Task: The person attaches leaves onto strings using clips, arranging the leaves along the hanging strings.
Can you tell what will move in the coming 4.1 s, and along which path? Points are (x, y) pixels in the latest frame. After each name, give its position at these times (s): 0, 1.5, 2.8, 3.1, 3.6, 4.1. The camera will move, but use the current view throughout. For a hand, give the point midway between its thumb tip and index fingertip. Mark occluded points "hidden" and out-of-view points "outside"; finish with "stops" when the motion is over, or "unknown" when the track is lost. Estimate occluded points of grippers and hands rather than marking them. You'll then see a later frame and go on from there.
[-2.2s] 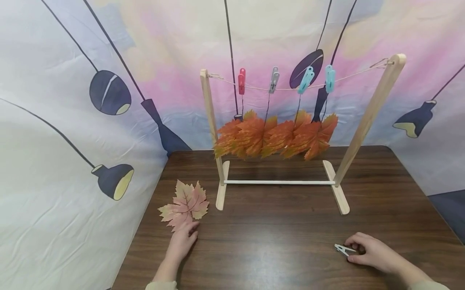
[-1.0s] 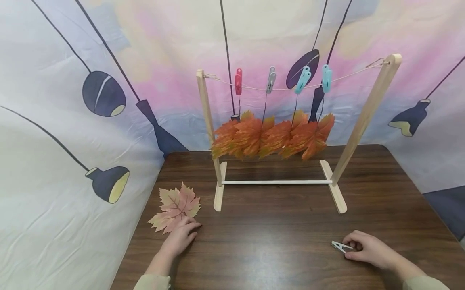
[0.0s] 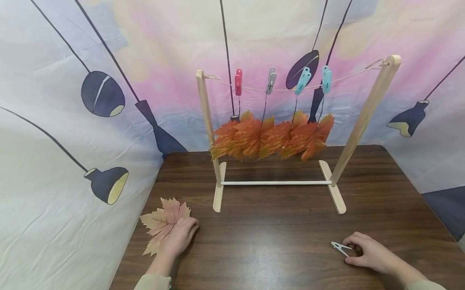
orange artificial maple leaf: (165, 223) (208, 212) (248, 190) (256, 185) (266, 184) (274, 179)
gray plastic clothespin: (341, 248) (340, 221) (356, 187) (355, 181) (355, 170) (354, 160)
left hand: (192, 228) (206, 204) (246, 173) (255, 163) (264, 158) (272, 153)
right hand: (338, 254) (340, 226) (348, 186) (350, 178) (350, 165) (351, 154)

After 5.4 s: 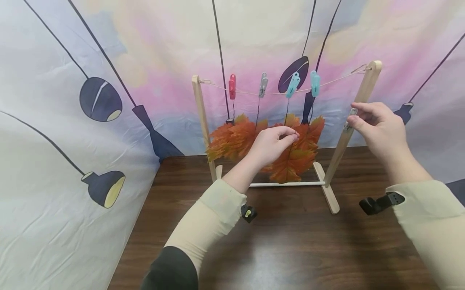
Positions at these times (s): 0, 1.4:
orange artificial maple leaf: (291, 163) (319, 143)
gray plastic clothespin: (351, 119) (355, 75)
left hand: (293, 136) (328, 106)
right hand: (347, 110) (351, 60)

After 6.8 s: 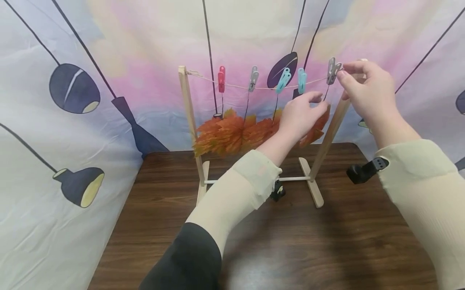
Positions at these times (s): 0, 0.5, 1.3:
left hand: (322, 96) (314, 103) (286, 117)
right hand: (336, 68) (330, 87) (321, 115)

